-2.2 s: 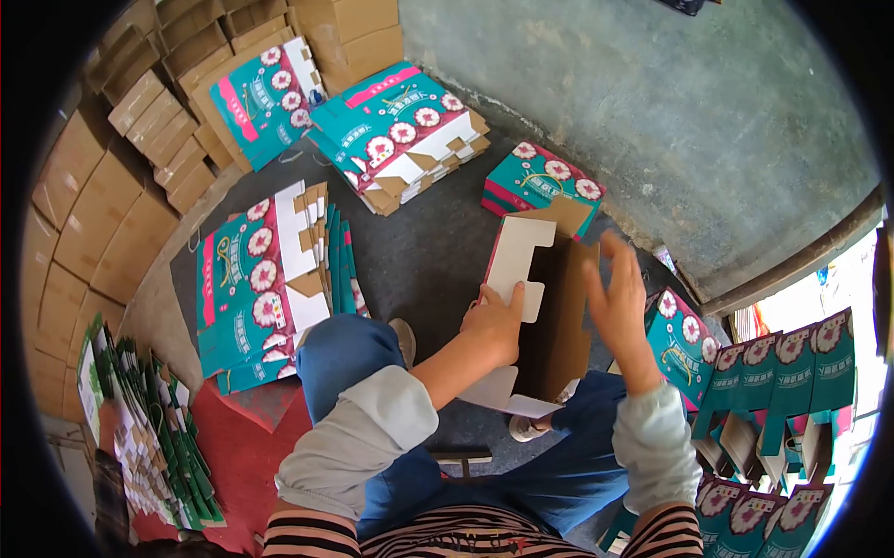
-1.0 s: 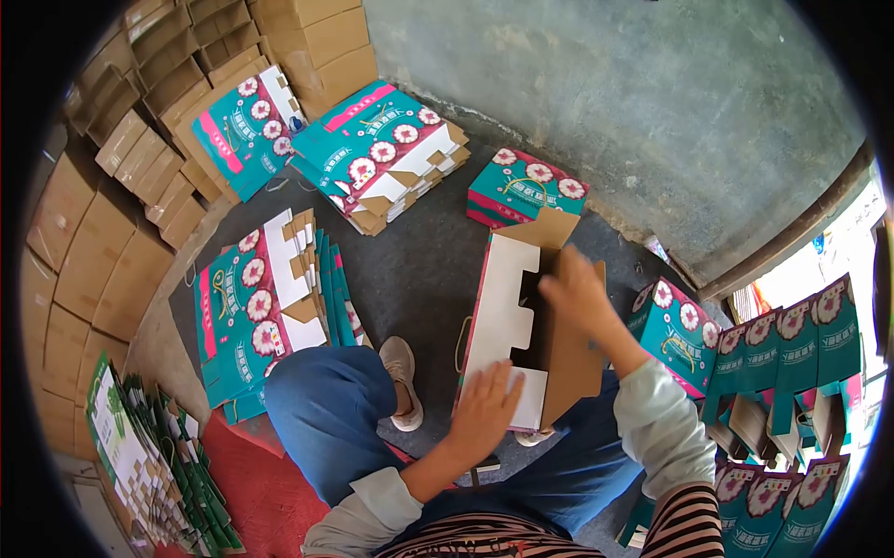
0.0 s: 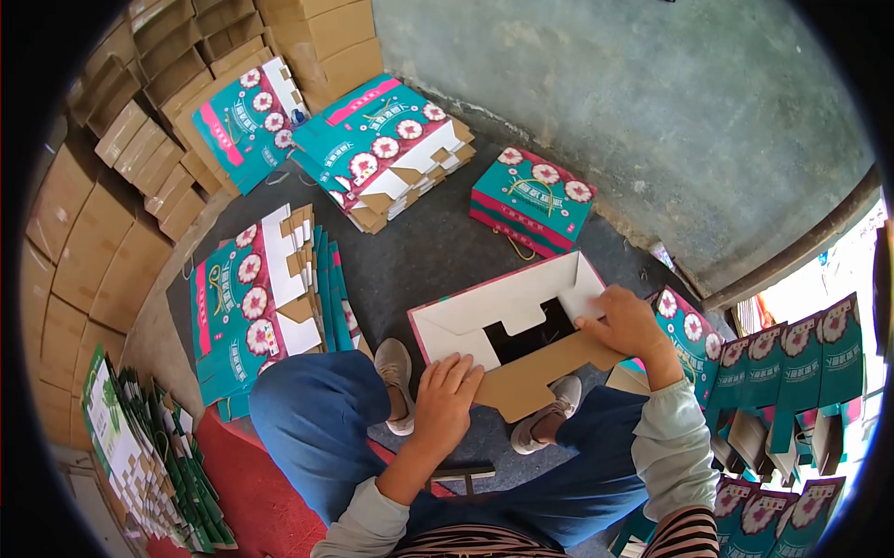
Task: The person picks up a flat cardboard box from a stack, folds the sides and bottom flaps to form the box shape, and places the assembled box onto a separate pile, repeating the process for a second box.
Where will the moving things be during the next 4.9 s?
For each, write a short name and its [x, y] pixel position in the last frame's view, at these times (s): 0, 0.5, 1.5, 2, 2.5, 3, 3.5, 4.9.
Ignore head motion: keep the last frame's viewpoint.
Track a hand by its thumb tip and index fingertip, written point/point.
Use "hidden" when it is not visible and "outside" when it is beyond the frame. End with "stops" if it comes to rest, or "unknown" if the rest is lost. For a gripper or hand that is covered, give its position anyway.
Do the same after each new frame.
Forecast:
teal and pink cardboard gift box: [514, 332] [524, 347] [518, 354] [534, 357] [536, 299] [501, 357] [511, 353] [517, 351]
left hand: [473, 394]/[476, 371] [501, 397]/[486, 365] [462, 381]/[430, 358] [424, 347]/[442, 353] [371, 359]/[404, 339] [408, 359]/[416, 355] [455, 363]/[441, 363] [446, 375]/[443, 368]
right hand: [590, 316]/[598, 305] [605, 324]/[606, 305] [615, 304]/[616, 300] [628, 278]/[602, 291] [644, 298]/[637, 285] [581, 312]/[572, 315] [554, 358]/[553, 338] [567, 341]/[571, 302]

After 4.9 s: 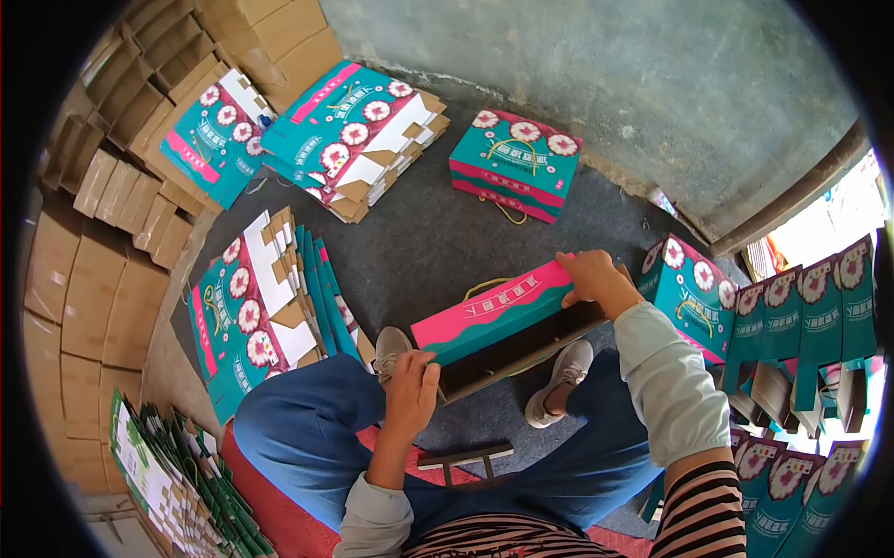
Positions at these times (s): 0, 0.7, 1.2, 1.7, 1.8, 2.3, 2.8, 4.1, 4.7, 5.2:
teal and pink cardboard gift box: [510, 328] [498, 329] [496, 320] [495, 324] [495, 325] [589, 277] [703, 248] [718, 269] [729, 286] [742, 309]
left hand: [434, 366]/[432, 358] [457, 366]/[446, 328] [445, 354]/[447, 326] [443, 352]/[429, 323] [439, 350]/[410, 329] [469, 324]/[455, 313] [630, 300]/[634, 266] [628, 367]/[629, 370] [631, 369]/[632, 369] [627, 376]/[625, 366]
right hand: [566, 309]/[566, 265] [564, 291]/[566, 255] [576, 310]/[586, 295] [574, 312]/[588, 289] [576, 306]/[599, 282] [611, 275]/[628, 258] [724, 342]/[739, 337] [643, 298]/[648, 287] [673, 315]/[678, 309] [680, 335]/[683, 326]

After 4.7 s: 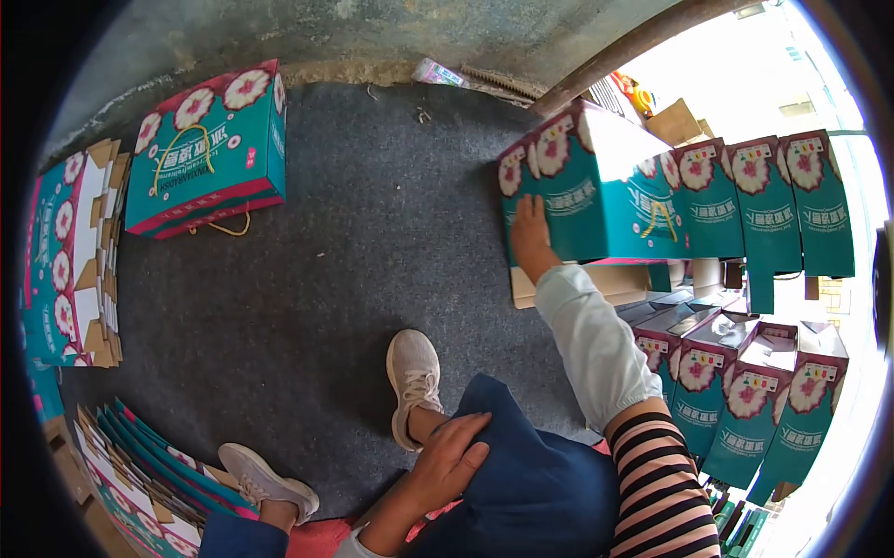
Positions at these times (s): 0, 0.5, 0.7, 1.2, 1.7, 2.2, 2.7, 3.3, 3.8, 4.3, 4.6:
teal and pink cardboard gift box: [603, 188] [637, 195] stops
teal and pink cardboard gift box: [128, 495] [128, 495] [128, 495] [128, 495] [160, 511] [161, 499] [166, 504] [178, 509] [171, 530] hidden [65, 434]
left hand: [482, 447]/[485, 416] [480, 459]/[473, 418] [467, 508]/[447, 459] unknown
right hand: [517, 230]/[521, 216] [539, 250]/[538, 234] [457, 300]/[450, 276] unknown

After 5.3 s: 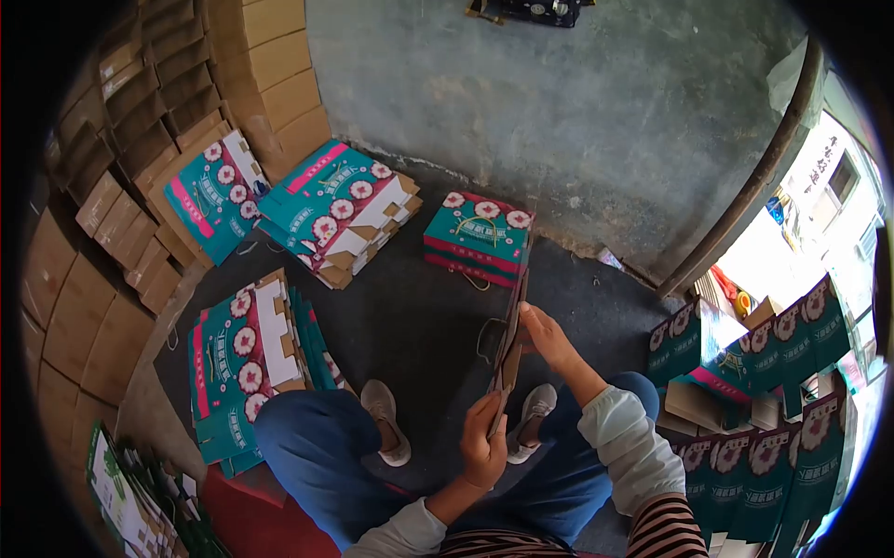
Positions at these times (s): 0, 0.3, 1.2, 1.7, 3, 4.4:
teal and pink cardboard gift box: [514, 332] [503, 351] [520, 348] [496, 362] [486, 360] [484, 351]
left hand: [502, 419]/[498, 401] [520, 457]/[506, 427] [486, 374]/[488, 334] [477, 450]/[489, 407] [478, 442]/[479, 408] [450, 413]/[461, 396]
right hand: [523, 303]/[514, 301] [505, 336]/[515, 301] [543, 331]/[538, 314] [524, 316]/[523, 305] [526, 292]/[525, 273] [556, 308]/[544, 304]

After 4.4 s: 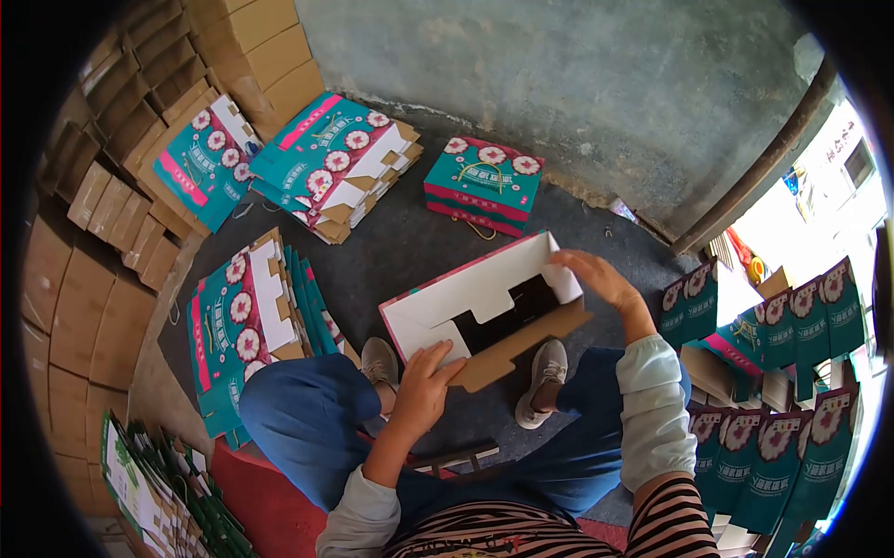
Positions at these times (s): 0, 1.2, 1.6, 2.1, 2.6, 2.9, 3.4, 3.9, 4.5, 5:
teal and pink cardboard gift box: [486, 310] [466, 297] [458, 302] [466, 310] [450, 251] [475, 288] [481, 318] [491, 317] stops
left hand: [449, 379]/[461, 360] [458, 352]/[440, 325] [426, 336]/[395, 313] [361, 314]/[389, 331] [337, 321]/[358, 315] [371, 343]/[384, 337] [429, 340]/[418, 330] [440, 337]/[423, 333] [432, 339]/[426, 330] [425, 337]/[417, 328]
right hand: [568, 262]/[554, 257] [517, 320]/[501, 290] [516, 290]/[517, 269] [556, 226]/[539, 257] [566, 236]/[549, 252] [556, 289]/[549, 284] [538, 293]/[541, 286] [564, 313]/[562, 310] [553, 252]/[560, 266] [548, 317]/[547, 273]

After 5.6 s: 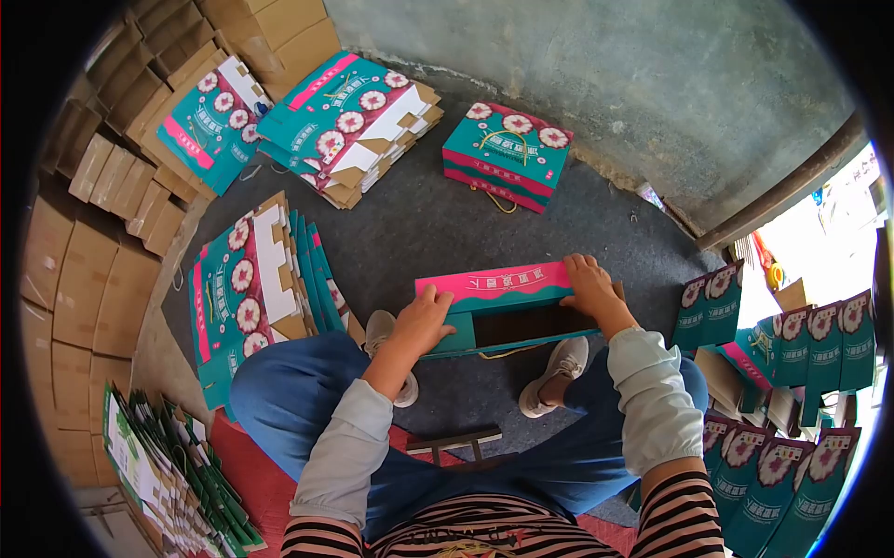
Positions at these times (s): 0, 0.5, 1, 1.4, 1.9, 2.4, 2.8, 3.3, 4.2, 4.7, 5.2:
teal and pink cardboard gift box: [506, 308] [505, 307] [504, 306] [506, 309] [541, 272] [763, 257] [765, 306] [774, 296] [771, 298] [754, 295] [754, 295]
left hand: [451, 331]/[448, 299] [448, 331]/[447, 298] [449, 330]/[447, 296] [440, 320]/[405, 294] [464, 285]/[444, 278] [708, 283]/[711, 243] [730, 327]/[744, 295] [726, 347]/[745, 316] [240, 354]/[222, 337] [313, 352]/[289, 343] [299, 300]/[274, 298]
right hand: [565, 303]/[567, 262] [577, 286]/[584, 292] [570, 314]/[576, 302] [573, 312]/[596, 284] [609, 273]/[633, 248] [778, 344]/[798, 342] [764, 394]/[774, 396] [780, 336]/[792, 350] [752, 276]/[764, 258] [525, 339]/[509, 306] [521, 341]/[513, 313]

